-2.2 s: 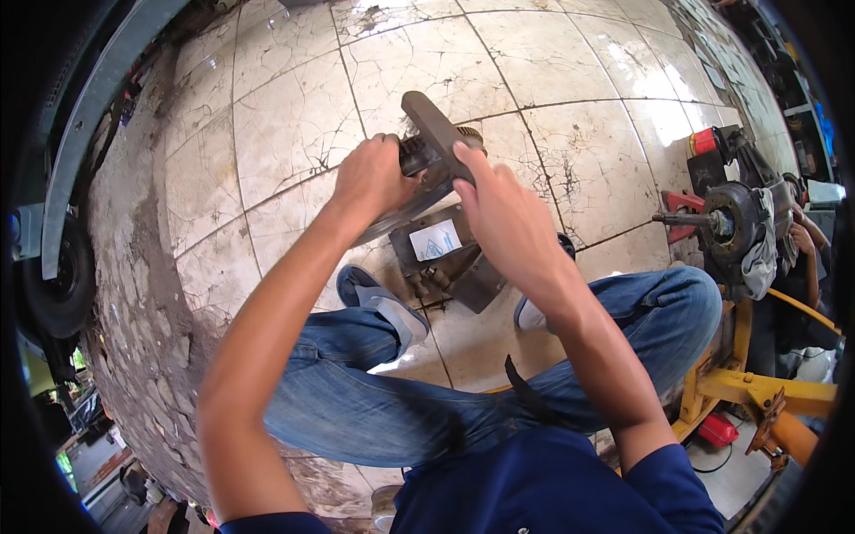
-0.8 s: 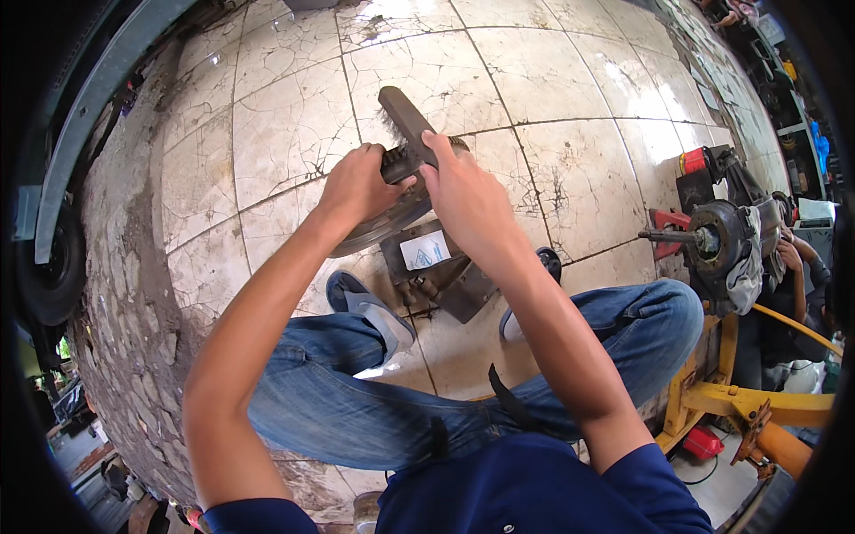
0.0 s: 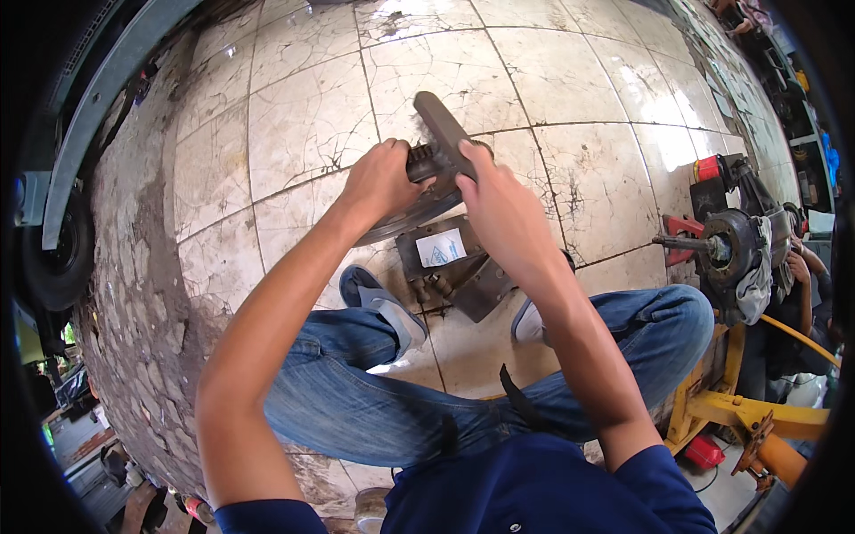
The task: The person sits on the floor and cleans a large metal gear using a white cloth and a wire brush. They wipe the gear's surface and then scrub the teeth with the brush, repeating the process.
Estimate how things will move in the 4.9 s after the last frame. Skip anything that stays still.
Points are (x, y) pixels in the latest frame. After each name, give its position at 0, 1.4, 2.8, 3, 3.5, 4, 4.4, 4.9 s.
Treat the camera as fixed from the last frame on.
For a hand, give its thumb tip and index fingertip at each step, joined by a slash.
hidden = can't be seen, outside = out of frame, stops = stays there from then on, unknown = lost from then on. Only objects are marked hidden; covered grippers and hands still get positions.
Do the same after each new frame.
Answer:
large metal gear: (425, 195) (432, 188) (427, 191) (434, 198) (409, 207) (404, 202) (408, 203) (414, 206)
wooden-handled wire brush: (449, 138) (476, 175) (508, 205) (506, 210) (485, 210) (455, 187) (462, 200) (445, 148)
left hand: (429, 180)/(403, 162) (432, 176)/(412, 157) (428, 196)/(405, 154) (420, 209)/(406, 171) (401, 211)/(392, 171) (398, 203)/(391, 161) (411, 211)/(389, 177) (432, 209)/(398, 182)
right hand: (463, 182)/(471, 151) (491, 232)/(499, 196) (512, 259)/(524, 230) (511, 262)/(522, 233) (492, 264)/(505, 228) (469, 249)/(477, 207) (476, 267)/(481, 221) (450, 191)/(455, 153)

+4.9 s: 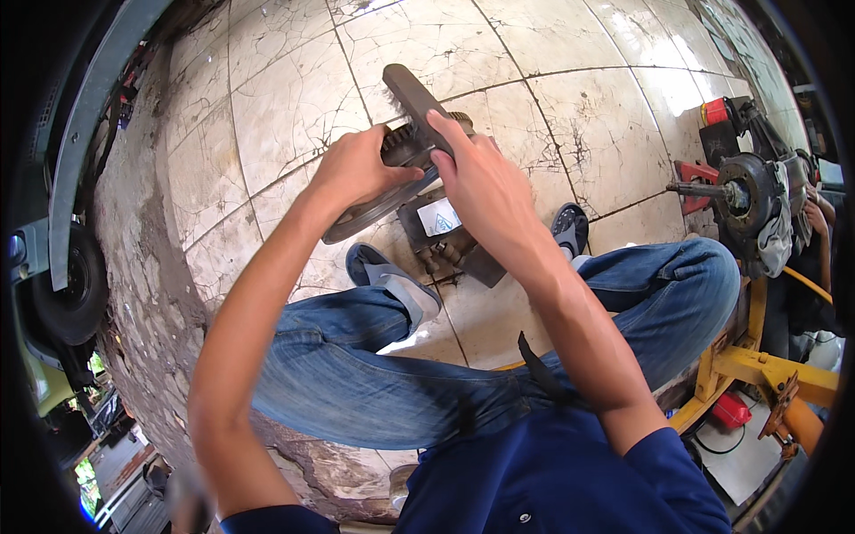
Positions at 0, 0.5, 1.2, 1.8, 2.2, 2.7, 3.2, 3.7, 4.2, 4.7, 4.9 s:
wooden-handled wire brush: (423, 111) (475, 158) (446, 147) (461, 140) (433, 124) (450, 125) (439, 129) (436, 126) (425, 112) (432, 100) (442, 120)
left hand: (422, 177)/(384, 154) (430, 182)/(397, 150) (385, 179)/(354, 152) (418, 169)/(377, 152) (404, 166)/(365, 150) (409, 173)/(373, 150) (414, 176)/(379, 148) (426, 180)/(390, 151) (414, 169)/(377, 144) (426, 177)/(387, 154) (419, 165)/(381, 146)
right hand: (436, 155)/(436, 115) (497, 224)/(498, 178) (467, 214)/(466, 166) (478, 203)/(480, 155) (447, 177)/(449, 132) (465, 174)/(466, 133) (460, 196)/(464, 149) (454, 187)/(454, 141) (441, 164)/(442, 120) (439, 143)/(441, 101) (457, 178)/(461, 134)

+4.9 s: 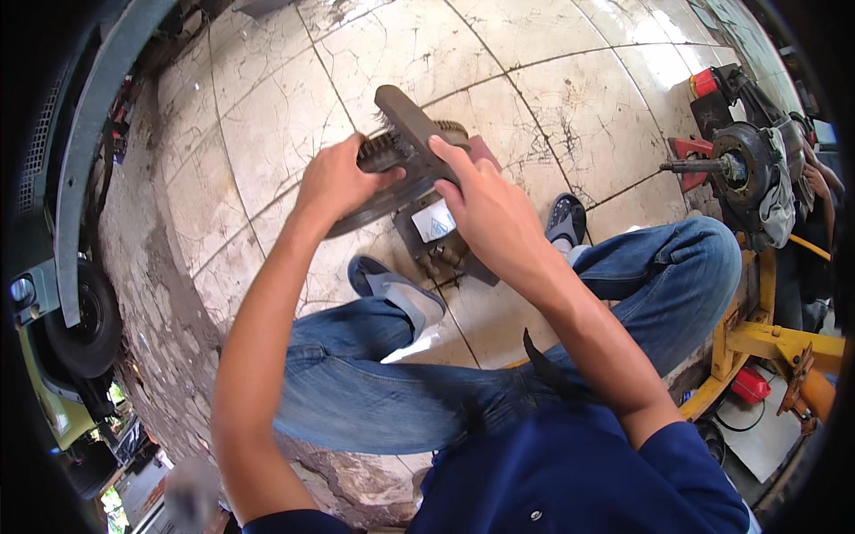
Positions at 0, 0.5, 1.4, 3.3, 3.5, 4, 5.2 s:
wooden-handled wire brush: (418, 131) (420, 138) (408, 146) (410, 133) (421, 145) (423, 133) (410, 127)
right hand: (440, 186)/(439, 142) (443, 189)/(441, 147) (442, 197)/(435, 156) (435, 179)/(432, 135) (444, 205)/(445, 158) (447, 189)/(444, 142) (437, 172)/(430, 126)

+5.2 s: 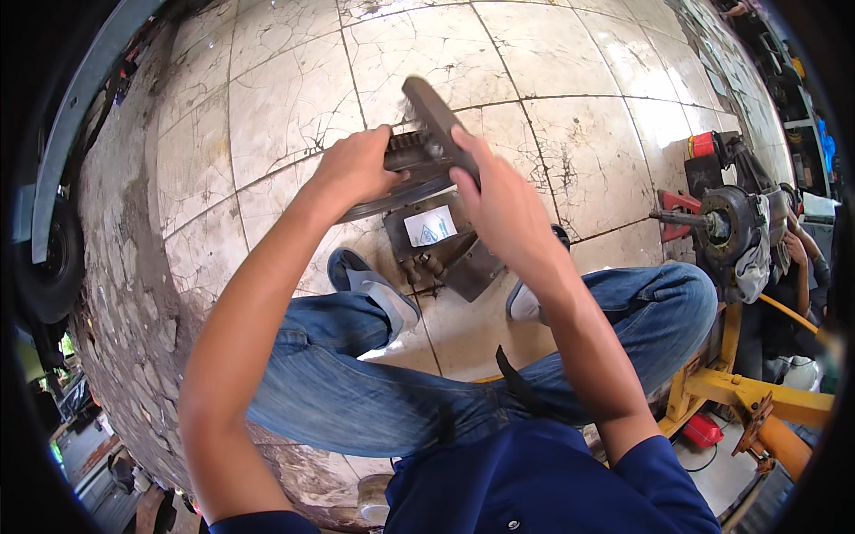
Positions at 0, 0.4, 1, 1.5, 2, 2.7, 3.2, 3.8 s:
large metal gear: (412, 174) (399, 178) (406, 175) (396, 179) (400, 176) (399, 175) (389, 181) (405, 181)
wooden-handled wire brush: (441, 125) (440, 119) (497, 124) (476, 164) (441, 124) (515, 130) (431, 124) (467, 163)
left hand: (402, 179)/(381, 153) (398, 183)/(377, 155) (387, 183)/(370, 147) (390, 191)/(373, 147) (403, 187)/(382, 151) (391, 180)/(368, 143) (394, 191)/(372, 153) (410, 185)/(386, 145)
right hand: (456, 175)/(459, 129) (452, 168)/(459, 126) (496, 161)/(509, 134) (477, 218)/(493, 178) (446, 176)/(455, 136) (516, 165)/(526, 140) (439, 168)/(444, 131) (471, 219)/(482, 177)

